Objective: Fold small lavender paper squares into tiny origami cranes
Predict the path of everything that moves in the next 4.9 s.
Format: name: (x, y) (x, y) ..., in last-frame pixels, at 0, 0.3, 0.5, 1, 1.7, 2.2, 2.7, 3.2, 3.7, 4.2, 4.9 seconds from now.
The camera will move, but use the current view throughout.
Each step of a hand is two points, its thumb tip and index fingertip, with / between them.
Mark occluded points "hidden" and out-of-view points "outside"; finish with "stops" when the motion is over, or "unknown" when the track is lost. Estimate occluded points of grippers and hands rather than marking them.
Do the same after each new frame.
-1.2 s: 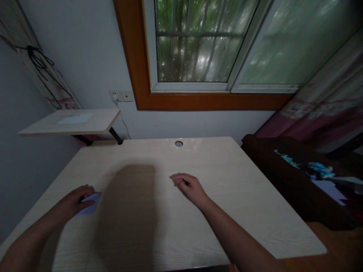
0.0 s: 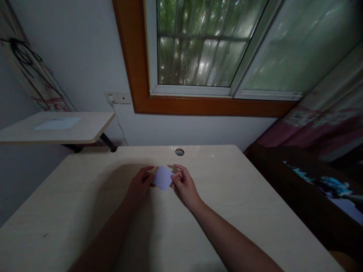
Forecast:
left hand: (154, 175)/(154, 168) (151, 176)/(156, 171) (154, 183)/(159, 174) (155, 181)/(158, 178) (155, 178)/(157, 176) (152, 175)/(155, 172) (152, 177)/(154, 173) (156, 183)/(159, 178) (155, 181)/(158, 177) (158, 182)/(160, 179) (159, 182)/(159, 177)
right hand: (173, 176)/(174, 167) (175, 174)/(177, 165) (175, 175)/(177, 165) (174, 174)/(176, 166) (172, 179)/(171, 169) (173, 182)/(168, 175) (173, 181)/(169, 174) (172, 181)/(169, 175) (172, 179)/(170, 174) (169, 180)/(167, 179) (169, 178)/(169, 182)

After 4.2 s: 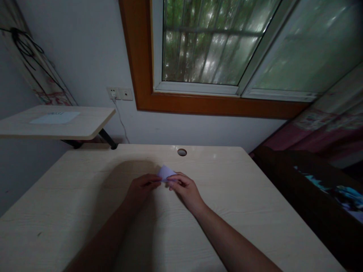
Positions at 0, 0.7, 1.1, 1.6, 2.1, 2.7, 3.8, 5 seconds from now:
small lavender paper square: (166, 174) (165, 176) (164, 179) (165, 181) stops

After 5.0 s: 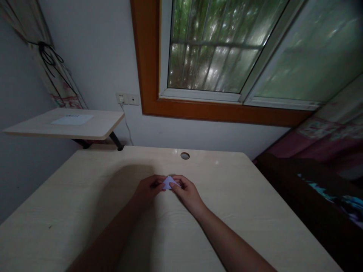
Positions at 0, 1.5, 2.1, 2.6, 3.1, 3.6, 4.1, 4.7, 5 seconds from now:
small lavender paper square: (168, 183) (169, 195) (169, 197) (169, 198) (169, 198) (167, 202) (165, 206) (167, 197) (171, 198)
left hand: (165, 185)/(167, 180) (164, 199)/(167, 186) (164, 201)/(167, 189) (163, 201)/(167, 190) (163, 202)/(168, 191) (163, 202)/(167, 191) (163, 201)/(168, 191) (162, 196)/(163, 189) (166, 199)/(166, 191)
right hand: (172, 183)/(170, 180) (173, 197)/(173, 193) (174, 197)/(174, 193) (174, 197)/(174, 192) (174, 197)/(174, 193) (172, 200)/(172, 194) (170, 203)/(171, 192) (171, 201)/(176, 185) (173, 199)/(177, 185)

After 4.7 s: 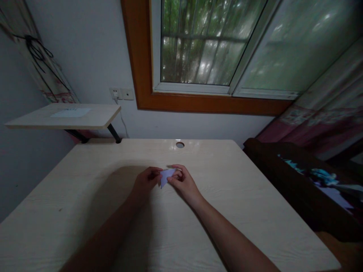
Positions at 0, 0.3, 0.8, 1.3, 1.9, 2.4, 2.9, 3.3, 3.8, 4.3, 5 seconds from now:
left hand: (161, 176)/(161, 171) (164, 179)/(164, 173) (165, 180)/(165, 174) (165, 180)/(165, 174) (165, 180)/(165, 175) (165, 179)/(165, 176) (165, 181)/(164, 180) (165, 180)/(164, 183) (165, 180)/(162, 184) (164, 179)/(162, 183) (165, 181)/(167, 174)
right hand: (169, 178)/(173, 167) (170, 177)/(174, 167) (170, 177)/(174, 166) (172, 177)/(176, 165) (171, 177)/(176, 164) (172, 176)/(177, 164) (171, 177)/(176, 164) (170, 178)/(174, 166) (176, 173)/(180, 163) (177, 170)/(177, 166) (173, 176)/(177, 165)

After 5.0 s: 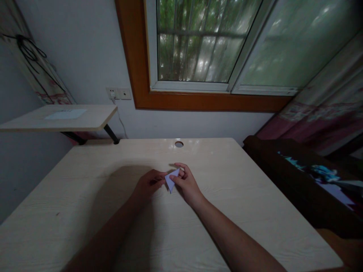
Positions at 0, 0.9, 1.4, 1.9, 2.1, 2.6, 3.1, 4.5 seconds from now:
left hand: (164, 182)/(166, 175) (163, 179)/(165, 173) (163, 179)/(165, 174) (163, 180)/(166, 176) (163, 180)/(167, 175) (164, 180)/(164, 179) (164, 181)/(162, 185) (164, 180)/(162, 184)

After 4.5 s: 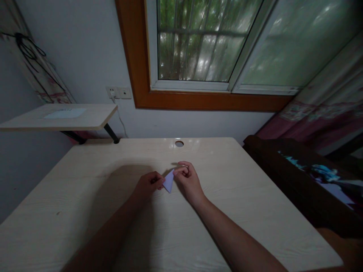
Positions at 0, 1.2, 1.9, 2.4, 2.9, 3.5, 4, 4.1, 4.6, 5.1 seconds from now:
small lavender paper square: (169, 181) (164, 174) (159, 169) (162, 172) (162, 171) (162, 172) (171, 177) stops
left hand: (164, 180)/(163, 184) (159, 173)/(158, 177) (154, 170)/(154, 174) (156, 171)/(156, 175) (156, 172)/(156, 176) (157, 172)/(156, 176) (164, 180)/(163, 181) (164, 180)/(164, 179) (164, 179)/(168, 173) (164, 180)/(167, 173)
right hand: (175, 172)/(180, 164) (171, 174)/(176, 166) (170, 175)/(174, 168) (167, 180)/(171, 171) (167, 179)/(169, 168) (170, 176)/(169, 172) (172, 175)/(170, 178) stops

